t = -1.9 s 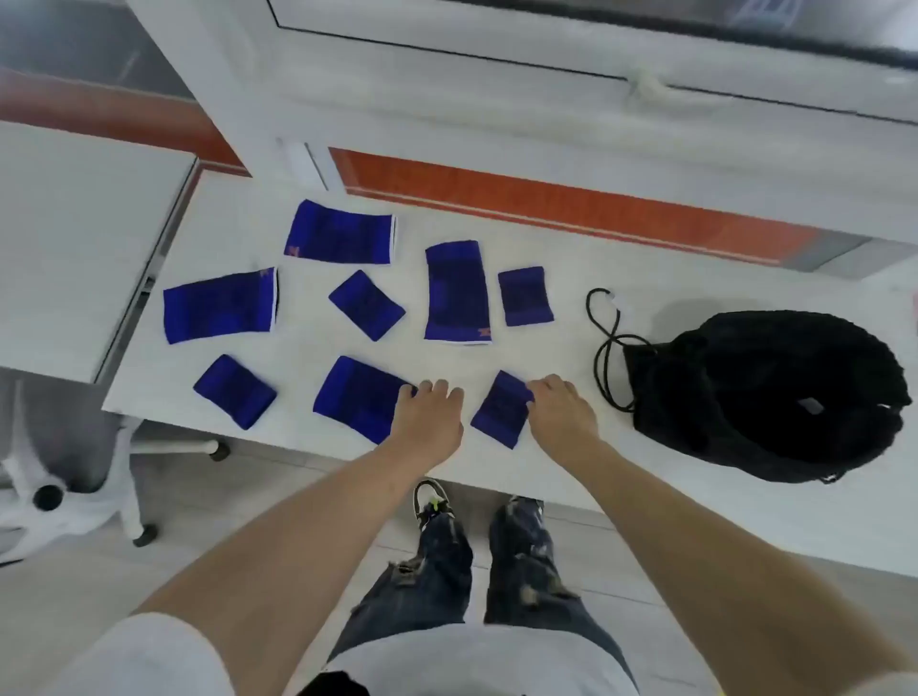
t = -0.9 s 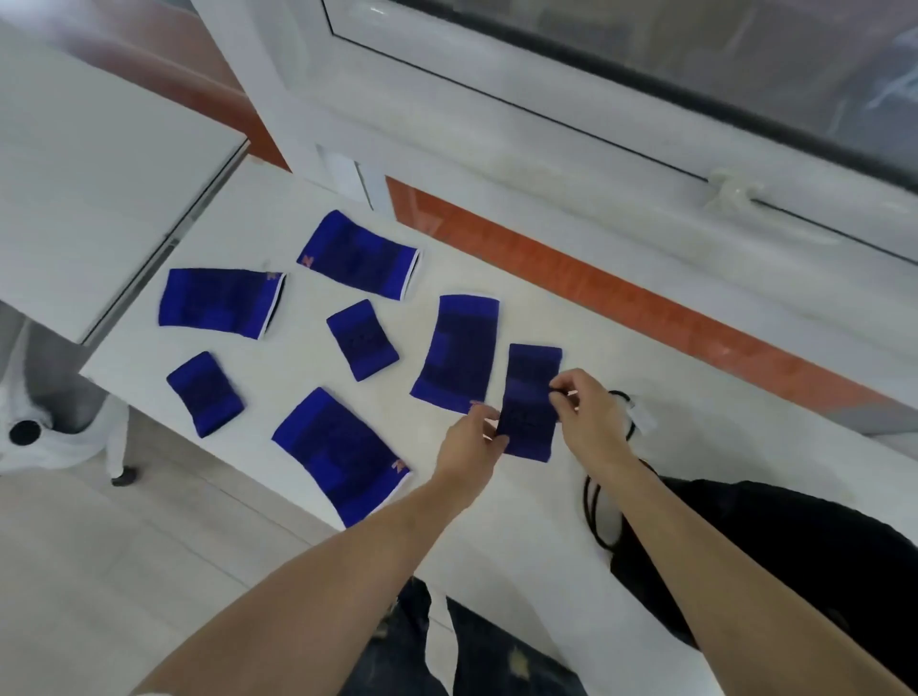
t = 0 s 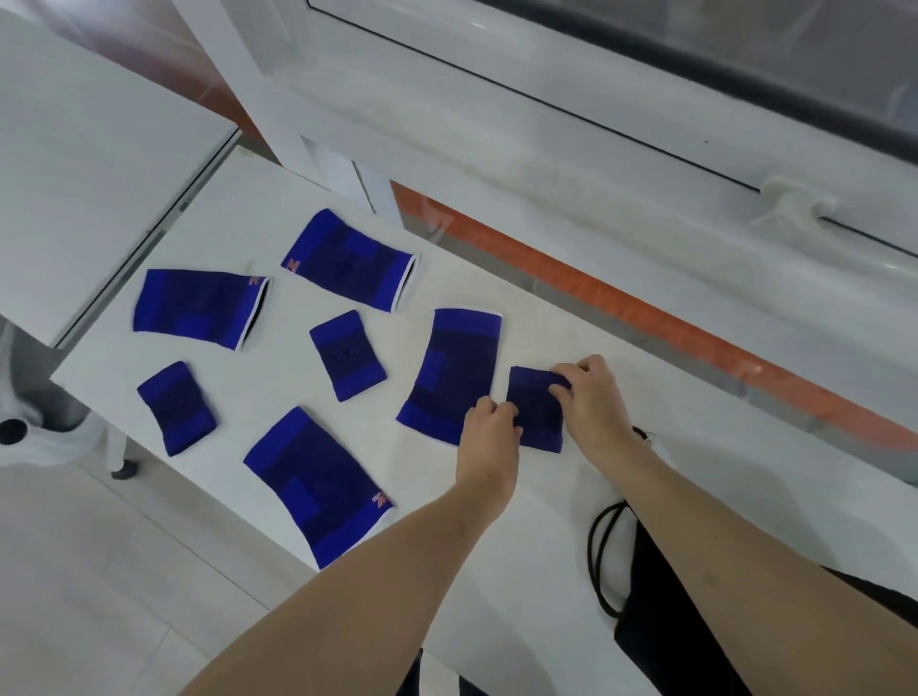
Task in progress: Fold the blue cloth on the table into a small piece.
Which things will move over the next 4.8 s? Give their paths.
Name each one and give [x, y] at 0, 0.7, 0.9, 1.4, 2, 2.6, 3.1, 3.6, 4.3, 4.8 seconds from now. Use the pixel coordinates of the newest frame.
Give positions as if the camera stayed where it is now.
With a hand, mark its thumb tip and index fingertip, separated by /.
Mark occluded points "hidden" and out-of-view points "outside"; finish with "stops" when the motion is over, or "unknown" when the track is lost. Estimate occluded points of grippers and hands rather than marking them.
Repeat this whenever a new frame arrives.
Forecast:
small blue cloth band: [536, 409] [527, 458] [516, 494] [515, 517] [522, 516] [520, 514] [525, 516] [524, 514] [514, 521] [501, 512]
small blue cloth band: hidden [529, 452] [519, 487] [518, 508] [524, 509] [521, 509] [526, 512] [524, 511] [514, 519] [501, 512]
left hand: [511, 423]/[513, 412] [492, 465]/[500, 438] [475, 521]/[490, 494] [484, 524]/[493, 512] [497, 505]/[508, 493] [500, 501]/[503, 496] [472, 536]/[513, 505] [477, 547]/[509, 505] [466, 543]/[472, 491] [433, 536]/[435, 485]
right hand: [557, 385]/[558, 369] [543, 496]/[546, 473] [515, 544]/[518, 515] [516, 551]/[521, 530] [536, 533]/[543, 512] [545, 535]/[547, 514] [548, 526]/[544, 514] [548, 525]/[543, 513] [537, 550]/[544, 524] [517, 526]/[516, 505]

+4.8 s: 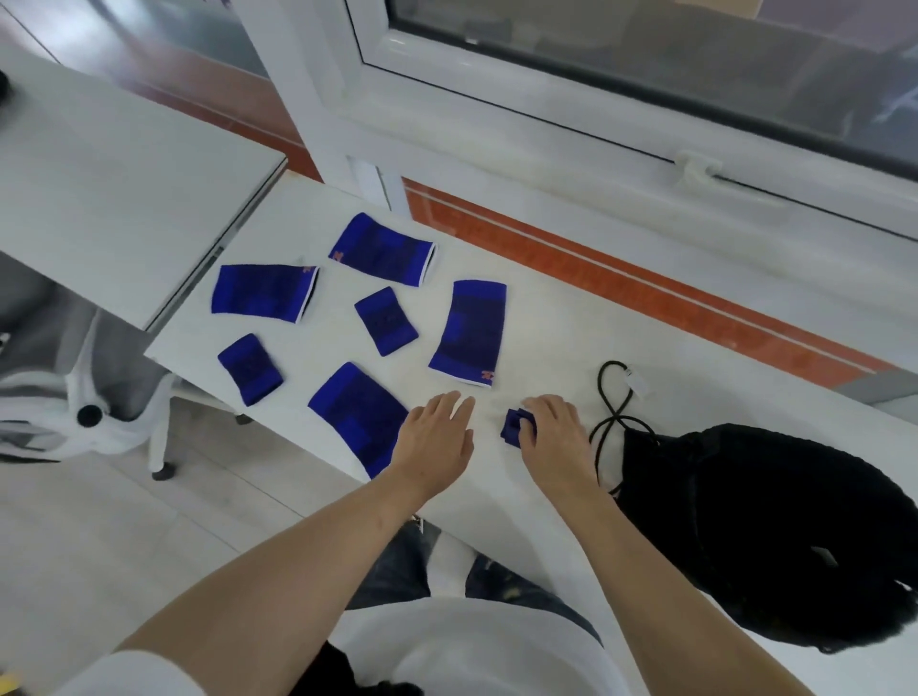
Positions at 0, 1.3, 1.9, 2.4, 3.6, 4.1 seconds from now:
small blue cloth band: [386, 320] [372, 320] [242, 347] [233, 364] [230, 339] [251, 370]
small blue cloth band: [251, 369] [251, 369] [251, 369] [258, 370] [252, 344] [267, 375]
left hand: [468, 428]/[466, 395] [292, 368]/[297, 347] [227, 359]/[227, 346] [216, 386]/[221, 363] [209, 356]/[215, 339] [237, 393]/[242, 380]
right hand: [530, 421]/[528, 409] [379, 329]/[385, 316] [251, 336]/[242, 325] [253, 355]/[243, 346] [242, 336]/[238, 320] [253, 383]/[269, 371]

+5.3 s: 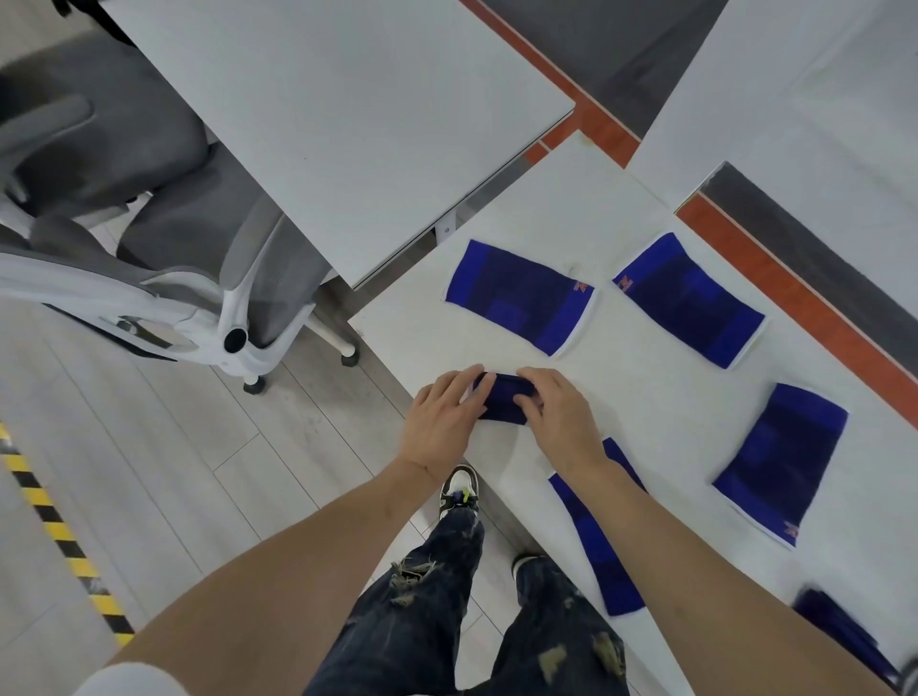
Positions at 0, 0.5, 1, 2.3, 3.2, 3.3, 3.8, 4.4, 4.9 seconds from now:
large blue sleeve with white trim: [782, 462] [782, 462] [782, 462] [782, 462] [759, 466] [761, 469] [834, 483] [788, 550] [680, 538]
large blue sleeve with white trim: [601, 538] [601, 538] [601, 538] [601, 538] [654, 518] [660, 521] [742, 558] [858, 687] [858, 687]
left hand: [473, 412]/[484, 374] [476, 406]/[486, 358] [476, 409]/[484, 358] [603, 514]/[612, 474] [603, 489]/[645, 460] [602, 489]/[646, 462] [642, 524]/[656, 481] [718, 532]/[717, 523] [609, 521]/[601, 514]
right hand: [520, 397]/[523, 371] [519, 410]/[525, 372] [520, 409]/[525, 370] [721, 525]/[716, 506] [743, 521]/[771, 505] [745, 518]/[776, 497] [878, 526]/[907, 502] [888, 536]/[915, 517] [766, 524]/[774, 516]

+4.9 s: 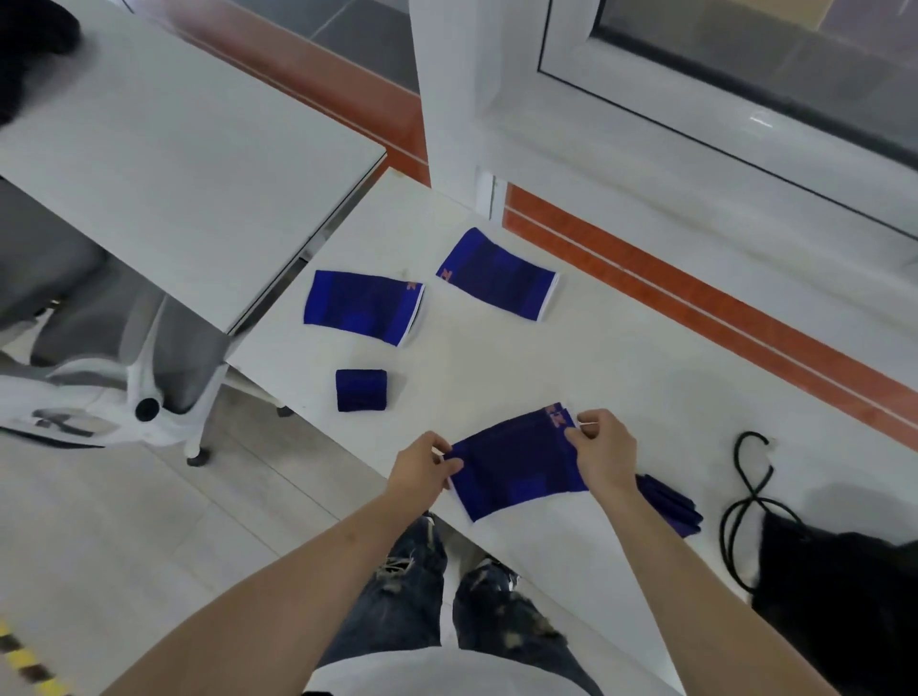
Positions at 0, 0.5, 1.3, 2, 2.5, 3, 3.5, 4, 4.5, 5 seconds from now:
large blue sleeve with white trim: [516, 461] [511, 456] [507, 468] [534, 418] [538, 426] [528, 443] [528, 440] [525, 439] [521, 437] [500, 442]
large blue sleeve with white trim: [509, 471] [508, 465] [506, 457] [544, 420] [547, 429] [531, 444] [530, 439] [527, 438] [523, 438] [500, 442]
left hand: [455, 462]/[448, 458] [449, 452]/[450, 440] [462, 452]/[475, 432] [506, 393]/[522, 394] [489, 446]/[503, 437] [494, 432]/[492, 429] [497, 445]/[515, 421] [500, 445]/[511, 400] [503, 430]/[503, 400] [432, 373]/[427, 354]
right hand: [572, 428]/[578, 421] [572, 425]/[570, 418] [549, 437]/[558, 414] [562, 409]/[583, 380] [566, 458]/[564, 422] [555, 452]/[564, 455] [551, 446]/[576, 429] [538, 451]/[550, 411] [543, 443]/[548, 409] [514, 392]/[513, 378]

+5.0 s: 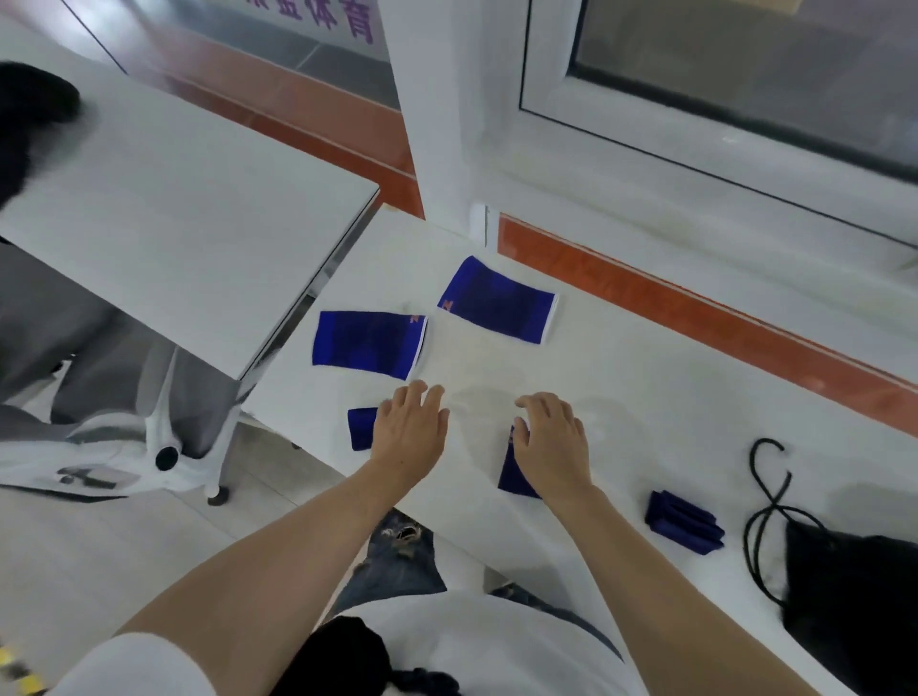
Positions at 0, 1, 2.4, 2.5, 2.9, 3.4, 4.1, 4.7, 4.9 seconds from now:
large blue sleeve with white trim: [498, 300] [502, 318] [436, 339] [434, 342] [431, 337] [433, 341] [438, 333] [455, 327] [452, 358]
large blue sleeve with white trim: [369, 343] [389, 342] [404, 321] [408, 324] [428, 336] [432, 340] [437, 332] [455, 326] [452, 358]
left hand: [441, 409]/[435, 390] [378, 342]/[399, 315] [416, 344]/[419, 326] [413, 345]/[411, 322] [410, 336]/[404, 313] [411, 341]/[402, 316] [412, 305]/[424, 303] [408, 339]/[431, 326] [404, 374]/[426, 368]
right hand: [524, 422]/[522, 407] [468, 347]/[488, 329] [452, 312]/[459, 306] [450, 316]/[457, 311] [449, 313]/[459, 314] [445, 320]/[465, 312] [468, 312]/[472, 304] [480, 356]/[473, 326] [471, 397]/[464, 372]

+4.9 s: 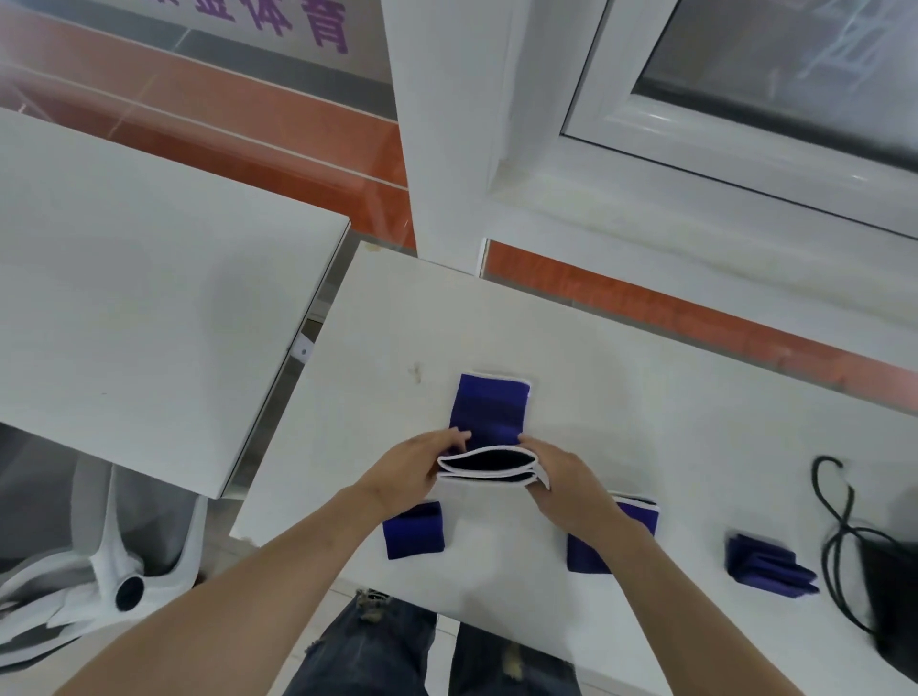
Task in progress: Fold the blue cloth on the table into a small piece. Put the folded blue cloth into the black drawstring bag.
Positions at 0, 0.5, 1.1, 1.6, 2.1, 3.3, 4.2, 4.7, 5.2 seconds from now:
small blue cloth band: [770, 565] [770, 565] [770, 565] [770, 565] [770, 565] [770, 565] [752, 569] outside outside
small blue cloth band: [770, 565] [770, 565] [770, 565] [770, 565] [770, 565] [770, 565] [752, 569] outside outside
small blue cloth band: [413, 531] [413, 531] [413, 531] [413, 531] [413, 531] [575, 509] [742, 569] outside outside
small blue cloth band: [413, 531] [413, 531] [413, 531] [413, 531] [413, 531] [575, 509] [742, 569] outside outside
left hand: [439, 460]/[463, 448] [458, 404]/[453, 409] [465, 414]/[466, 382] [487, 430]/[483, 380] [430, 448]/[432, 416] [557, 524]/[557, 490] [721, 572]/[719, 524] outside outside
right hand: [525, 476]/[510, 446] [529, 416]/[536, 425] [508, 430]/[514, 389] [507, 429]/[517, 386] [513, 455]/[512, 414] [698, 563]/[681, 539] [758, 593]/[772, 577] outside outside

